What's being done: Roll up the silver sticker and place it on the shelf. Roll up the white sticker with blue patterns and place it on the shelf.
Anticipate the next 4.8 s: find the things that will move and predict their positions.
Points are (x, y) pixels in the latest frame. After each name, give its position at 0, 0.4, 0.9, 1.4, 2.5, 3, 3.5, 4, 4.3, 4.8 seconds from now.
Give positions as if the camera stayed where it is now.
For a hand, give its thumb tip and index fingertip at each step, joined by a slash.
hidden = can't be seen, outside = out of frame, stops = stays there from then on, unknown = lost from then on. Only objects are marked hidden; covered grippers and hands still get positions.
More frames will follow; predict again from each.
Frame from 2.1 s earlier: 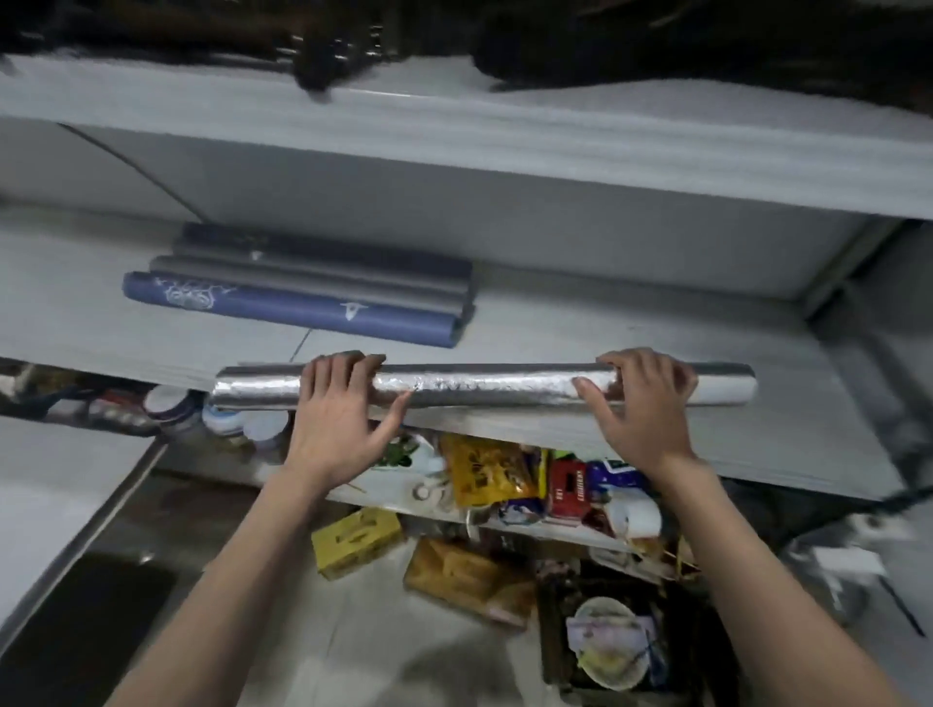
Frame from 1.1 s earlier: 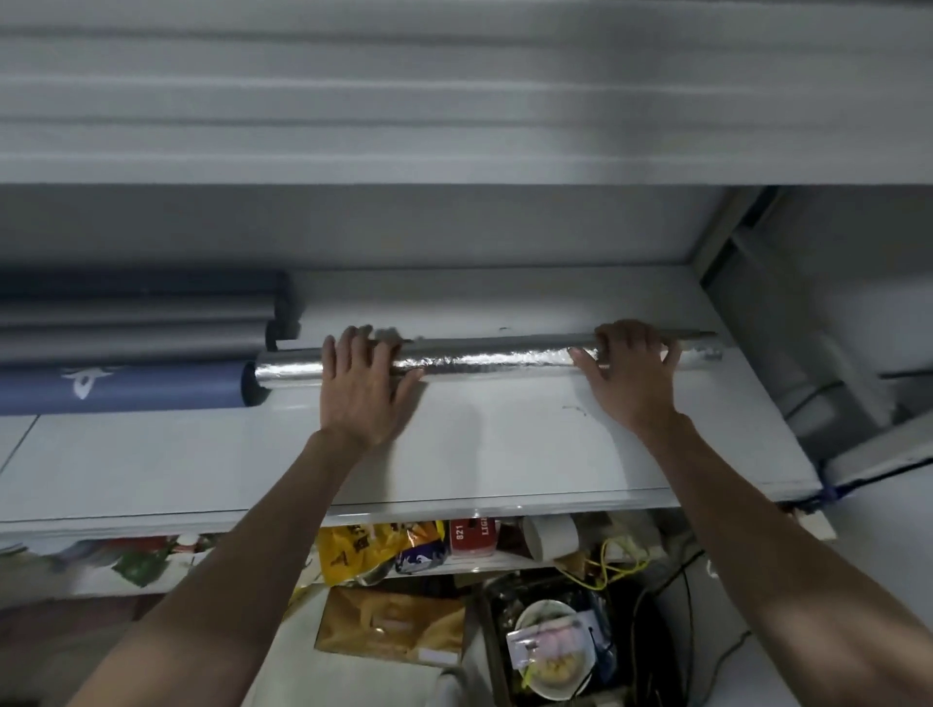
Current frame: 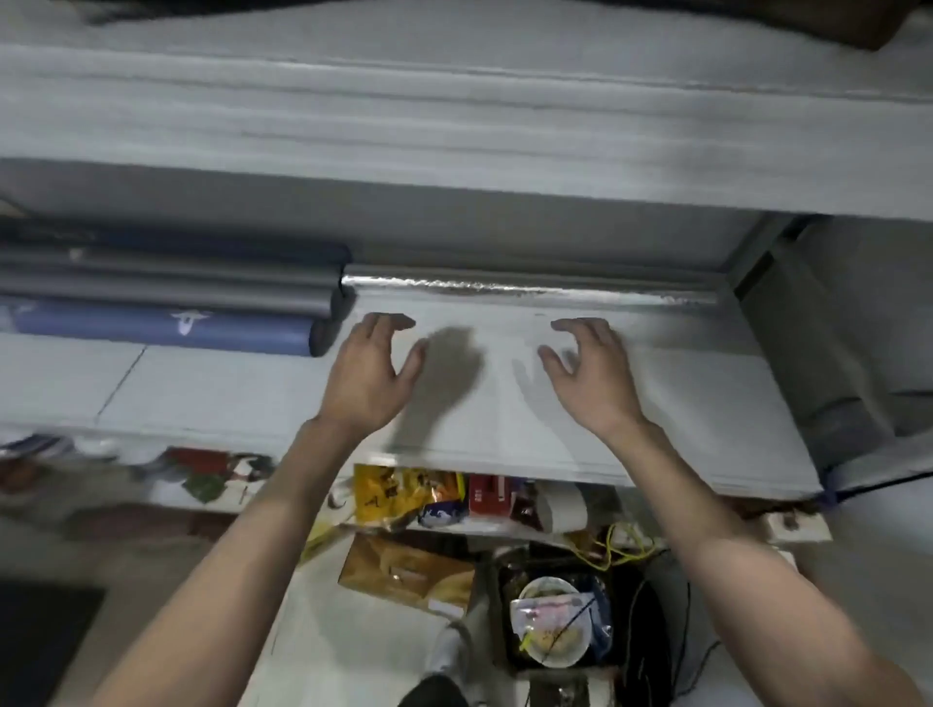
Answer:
left hand: (419, 342)/(405, 326) (248, 662)/(249, 631) outside outside outside outside outside outside outside outside
right hand: (546, 349)/(555, 329) (473, 561)/(474, 537) outside outside outside outside outside outside outside outside

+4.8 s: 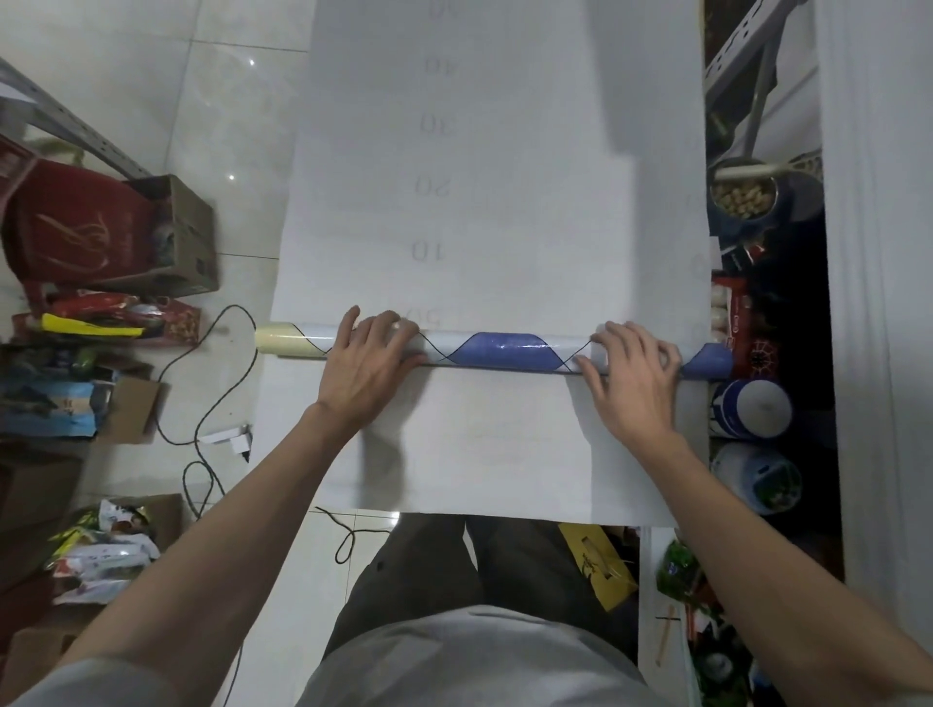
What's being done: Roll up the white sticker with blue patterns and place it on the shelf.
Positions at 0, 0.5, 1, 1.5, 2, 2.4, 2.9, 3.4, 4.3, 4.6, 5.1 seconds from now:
white sticker with blue patterns: (496, 201) (500, 185) (499, 174) (503, 169) (501, 164) (503, 160) (505, 155) (506, 155) (506, 153) (505, 156) (507, 170)
left hand: (421, 349)/(402, 325) (420, 325)/(399, 310) (423, 308)/(404, 292) (431, 315)/(407, 287) (439, 316)/(406, 277) (432, 309)/(404, 269) (426, 294)/(397, 272) (427, 300)/(403, 277) (431, 319)/(405, 277) (428, 309)/(406, 282) (437, 318)/(404, 277)
right hand: (584, 357)/(602, 340) (591, 335)/(608, 325) (593, 320)/(611, 308) (597, 320)/(611, 302) (585, 325)/(610, 293) (591, 322)/(618, 287) (604, 301)/(625, 281) (600, 305)/(619, 286) (597, 322)/(630, 283) (606, 308)/(630, 290) (589, 321)/(617, 286)

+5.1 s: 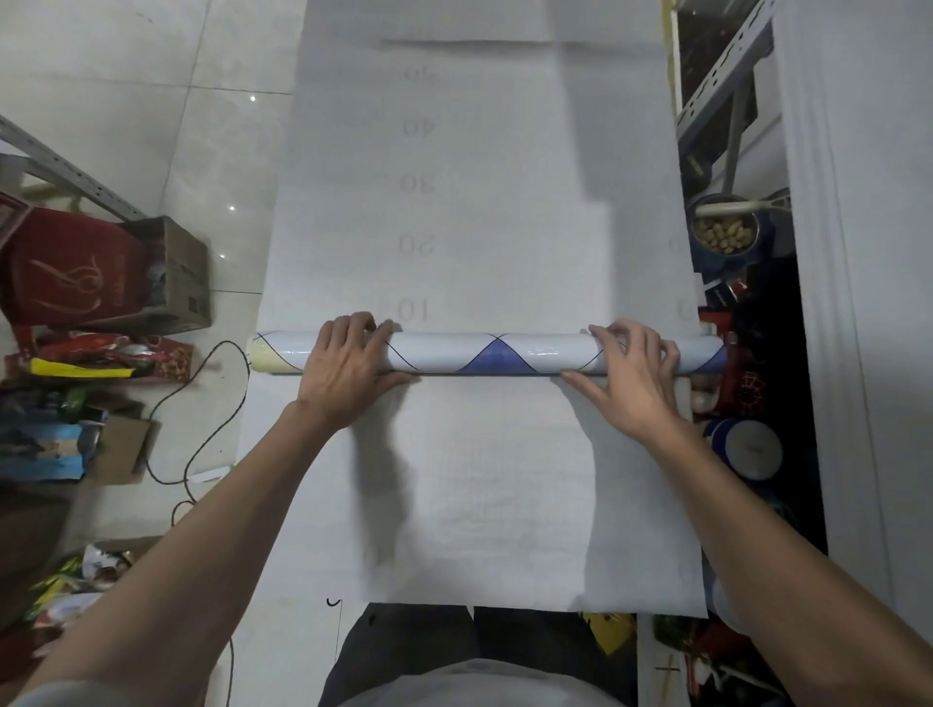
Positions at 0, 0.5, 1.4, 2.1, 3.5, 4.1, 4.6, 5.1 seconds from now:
white sticker with blue patterns: (487, 216) (485, 229) (478, 257) (481, 280) (484, 342) (489, 364) (497, 381) (504, 369)
left hand: (414, 371)/(381, 329) (411, 358)/(377, 329) (405, 360)/(379, 329) (403, 357)/(374, 325) (405, 355)/(375, 329) (401, 367)/(387, 346) (419, 370)/(394, 358) (397, 355)/(366, 338)
right hand: (567, 370)/(596, 333) (562, 363)/(591, 336) (565, 351)/(589, 335) (575, 347)/(598, 330) (560, 351)/(588, 326) (564, 361)/(587, 343) (570, 380)/(598, 371) (602, 351)/(619, 342)

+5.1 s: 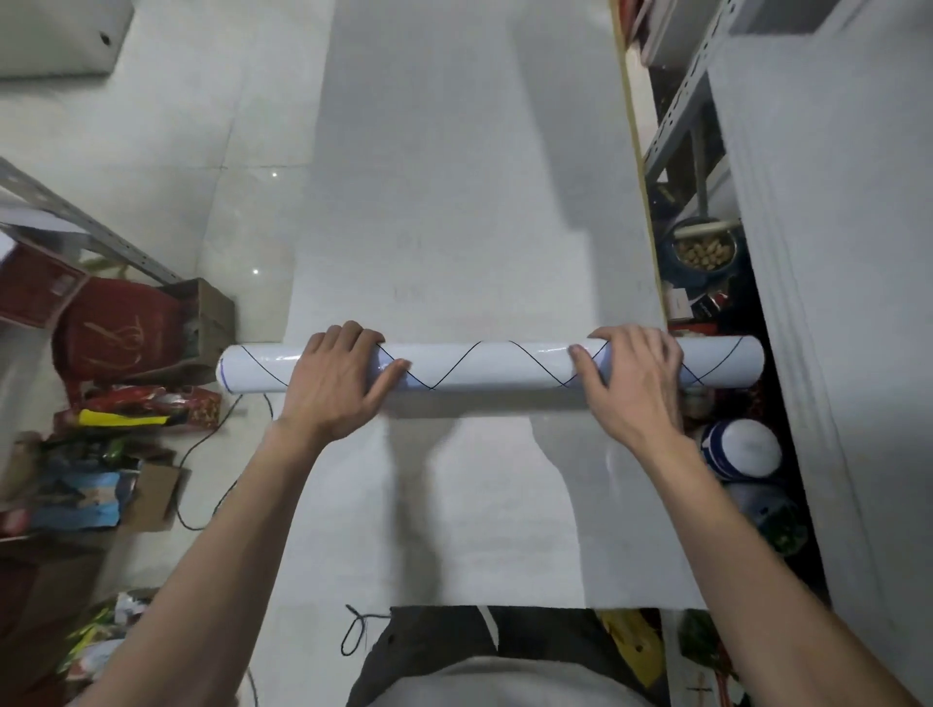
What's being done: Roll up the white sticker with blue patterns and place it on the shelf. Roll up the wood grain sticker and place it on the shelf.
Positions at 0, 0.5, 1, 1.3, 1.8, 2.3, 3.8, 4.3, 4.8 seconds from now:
white sticker with blue patterns: (491, 364) (434, 423) outside outside hidden hidden hidden hidden hidden
left hand: (400, 361)/(373, 351) (327, 383)/(315, 335) outside/(546, 689) outside unknown
right hand: (580, 346)/(598, 340) (602, 472)/(641, 454) outside unknown

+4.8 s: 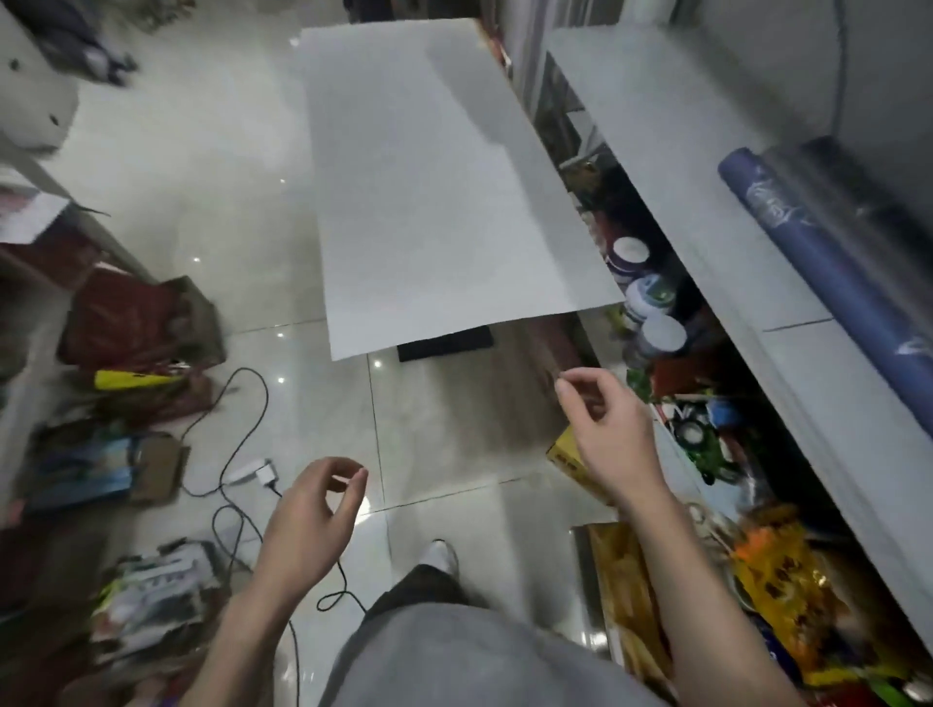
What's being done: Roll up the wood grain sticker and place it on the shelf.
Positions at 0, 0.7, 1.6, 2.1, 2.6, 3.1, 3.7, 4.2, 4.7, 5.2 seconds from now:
white sticker with blue patterns: (437, 175) (437, 175) (446, 225) (442, 210) (443, 212) (441, 207) (440, 201) (439, 196) stops
left hand: (363, 471)/(364, 477) (451, 246)/(452, 254) (430, 342)/(413, 303) (419, 268)/(417, 281) (425, 280)/(416, 273) (412, 265)/(409, 259) (426, 266)/(405, 253) (416, 254)/(401, 254) stops
right hand: (562, 386)/(561, 381) (570, 287)/(569, 287) (518, 320)/(523, 286) (517, 270)/(518, 266) (519, 273)/(517, 264) (517, 242)/(520, 245) (515, 249)/(522, 237) (520, 244)/(527, 233) (523, 235)/(534, 229) (523, 231)/(532, 231)

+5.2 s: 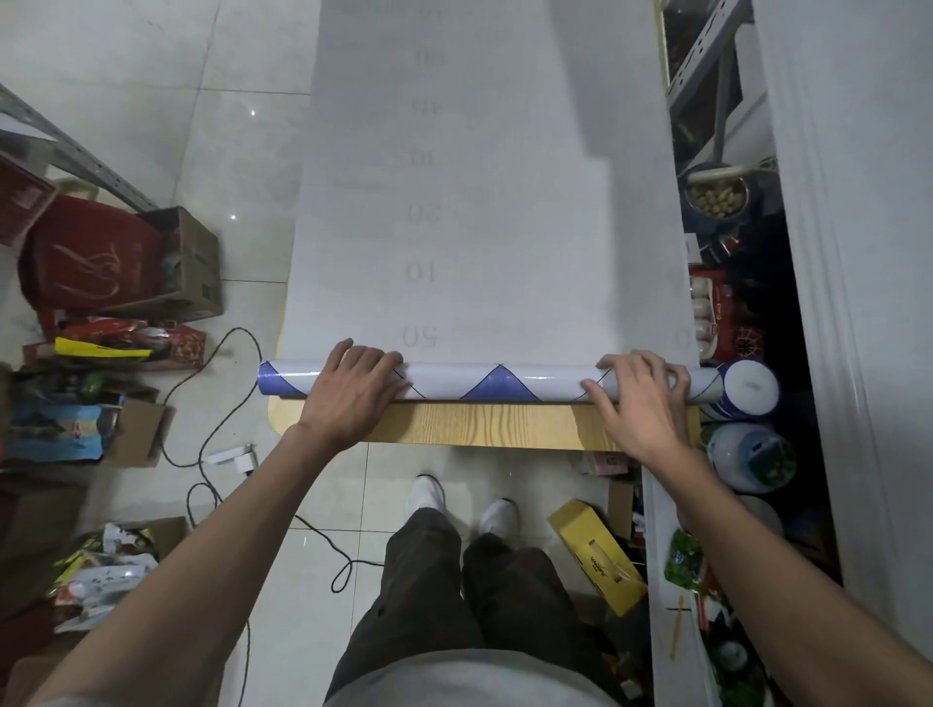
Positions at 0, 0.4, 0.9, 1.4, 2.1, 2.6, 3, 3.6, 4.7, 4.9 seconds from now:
white sticker with blue patterns: (487, 216) (488, 210) (488, 209) (492, 206) (492, 203) (498, 220) (499, 230) (497, 242) (502, 279) (502, 292)
left hand: (401, 379)/(390, 362) (403, 377)/(387, 359) (409, 392)/(389, 354) (410, 376)/(383, 359) (410, 381)/(384, 346) (401, 364)/(386, 347) (410, 366)/(389, 350) (411, 378)/(385, 340) (413, 377)/(386, 346) (408, 369)/(384, 348)
right hand: (588, 380)/(605, 367) (587, 375)/(605, 361) (576, 388)/(603, 361) (576, 376)/(606, 360) (576, 382)/(610, 350) (587, 367)/(612, 355) (589, 363)/(613, 352) (581, 378)/(611, 350) (583, 380)/(618, 344) (587, 371)/(619, 349)

